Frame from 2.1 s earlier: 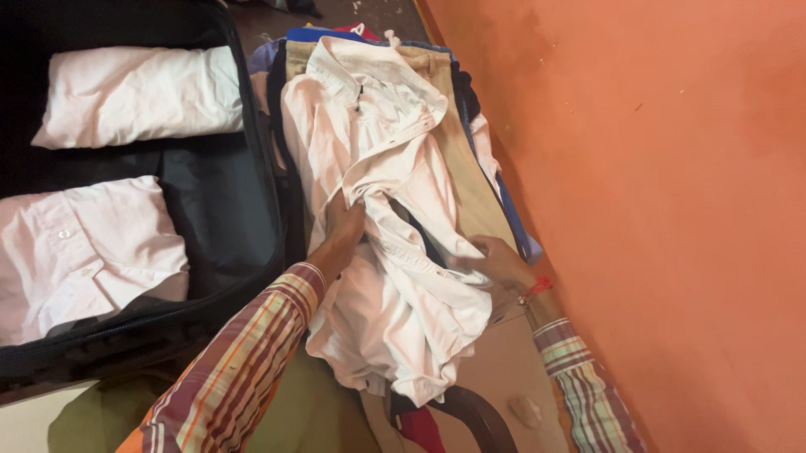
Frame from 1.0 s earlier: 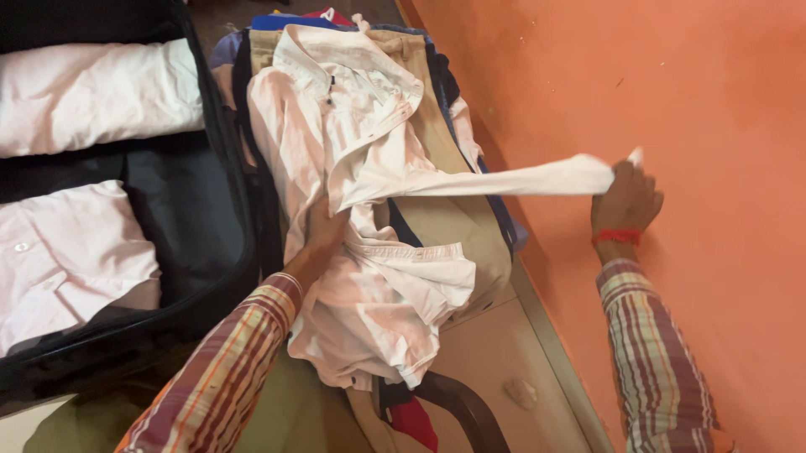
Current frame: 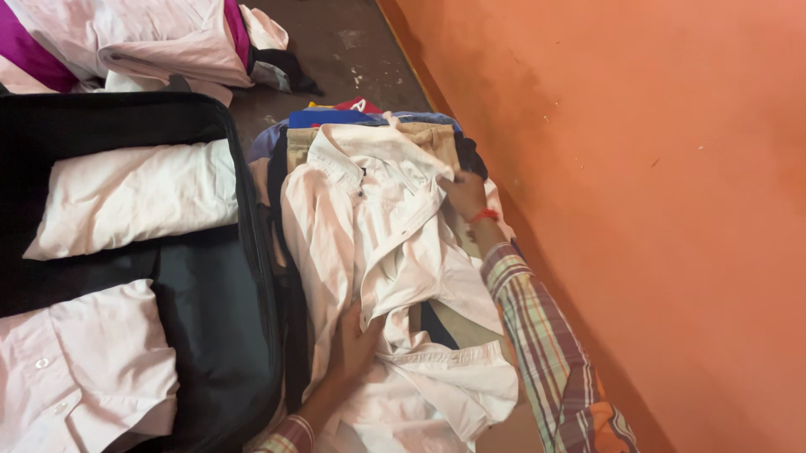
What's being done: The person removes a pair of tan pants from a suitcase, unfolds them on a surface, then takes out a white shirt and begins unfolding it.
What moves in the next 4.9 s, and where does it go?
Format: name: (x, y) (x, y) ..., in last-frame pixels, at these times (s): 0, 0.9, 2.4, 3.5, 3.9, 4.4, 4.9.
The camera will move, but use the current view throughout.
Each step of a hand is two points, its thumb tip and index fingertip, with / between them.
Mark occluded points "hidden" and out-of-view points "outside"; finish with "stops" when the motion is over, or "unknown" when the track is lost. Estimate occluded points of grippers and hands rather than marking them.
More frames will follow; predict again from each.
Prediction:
white shirt with dark buttons: (390, 283) (391, 281) (413, 296) (407, 289) (409, 291) (420, 287) (417, 298)
left hand: (382, 315)/(380, 298) (394, 316)/(392, 297) (443, 324)/(409, 285) (470, 361)/(457, 338) (458, 343)/(445, 339) (458, 374)/(442, 348) (375, 371)/(335, 348)
right hand: (439, 175)/(443, 180) (436, 171)/(430, 166) (464, 450)/(458, 439) (519, 329)/(520, 337) (495, 379)/(495, 377) (536, 388)/(524, 384) (523, 391)/(519, 393)

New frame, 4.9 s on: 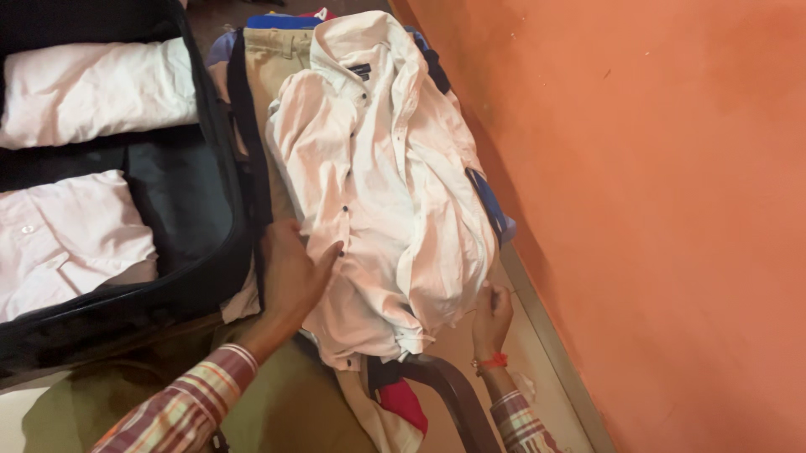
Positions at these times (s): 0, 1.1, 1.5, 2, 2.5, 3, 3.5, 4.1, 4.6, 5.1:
white shirt with dark buttons: (384, 195) (389, 191) (398, 186) (395, 187) (391, 191) (361, 216) (364, 208) (388, 209) (385, 200) (379, 188)
left hand: (341, 247)/(303, 227) (363, 235)/(348, 236) (359, 218)/(351, 190) (337, 178)/(336, 159) (285, 140)/(295, 145) (195, 81)/(171, 64) (197, 84)/(163, 66) (201, 82)/(162, 50) (243, 123)/(186, 46) (254, 147)/(209, 48)
right hand: (481, 287)/(478, 292) (437, 244)/(449, 233) (360, 317)/(381, 287) (473, 246)/(477, 238) (518, 226)/(519, 220) (351, 390)/(328, 355) (446, 276)/(449, 273) (528, 251)/(534, 263) (450, 190)/(467, 172) (370, 106)/(366, 97)

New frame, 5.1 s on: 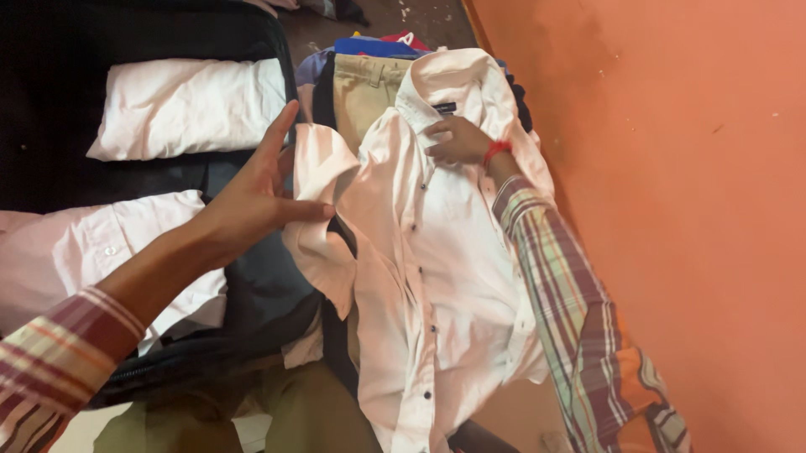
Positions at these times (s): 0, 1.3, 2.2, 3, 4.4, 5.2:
white shirt with dark buttons: (441, 245) (448, 213) (453, 230) (447, 241) (440, 236) (439, 233)
left hand: (329, 214)/(292, 101) (328, 248)/(359, 177) (332, 268)/(339, 227) (364, 377)/(331, 340) (352, 287)/(351, 300) (365, 358)/(345, 337)
right hand: (433, 147)/(428, 135) (366, 188)/(365, 150) (372, 203)/(366, 195) (359, 246)/(339, 229) (352, 278)/(345, 268) (388, 258)/(385, 244)

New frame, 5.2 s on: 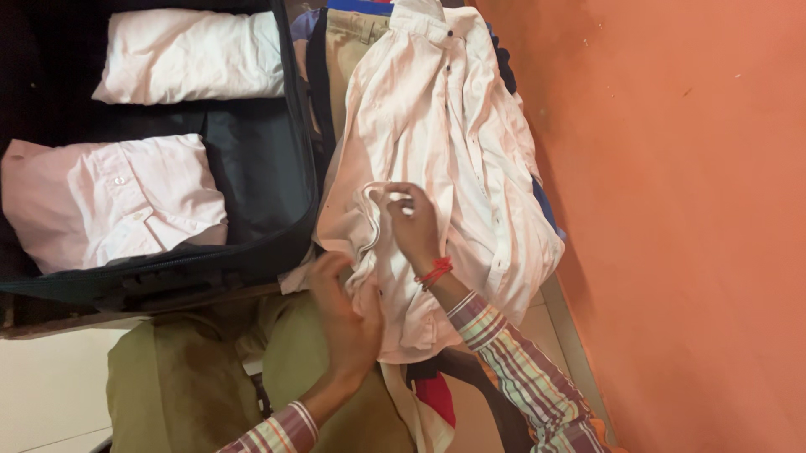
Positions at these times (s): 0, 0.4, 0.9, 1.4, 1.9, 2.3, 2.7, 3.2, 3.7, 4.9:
left hand: (371, 280)/(354, 259) (398, 280)/(388, 222) (399, 284)/(386, 230) (398, 283)/(384, 231) (397, 280)/(383, 230) stops
right hand: (391, 205)/(388, 192) (438, 206)/(463, 196) (459, 158)/(457, 158) (462, 182)/(469, 168) (468, 194)/(487, 180) (462, 204)/(482, 205) (467, 249)/(464, 235) (460, 275)/(478, 261) (485, 285)/(484, 291) (473, 299)/(484, 293)

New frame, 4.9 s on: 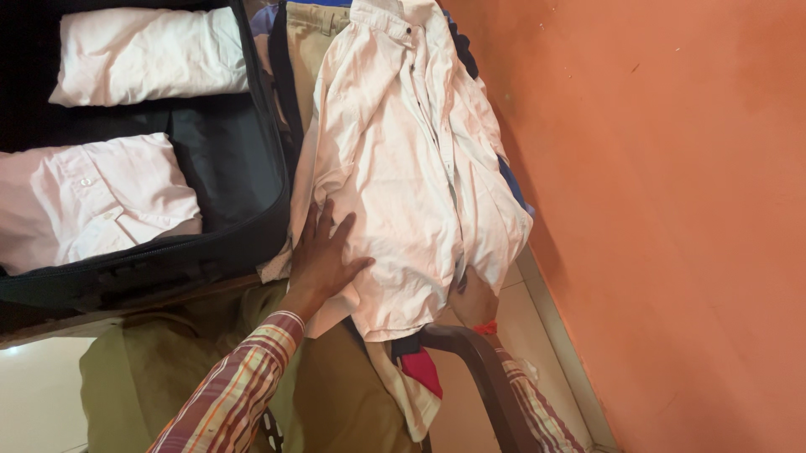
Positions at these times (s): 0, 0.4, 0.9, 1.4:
right hand: (452, 282)/(462, 276) (461, 285)/(463, 274) (467, 178)/(475, 171) (448, 92)/(467, 82)

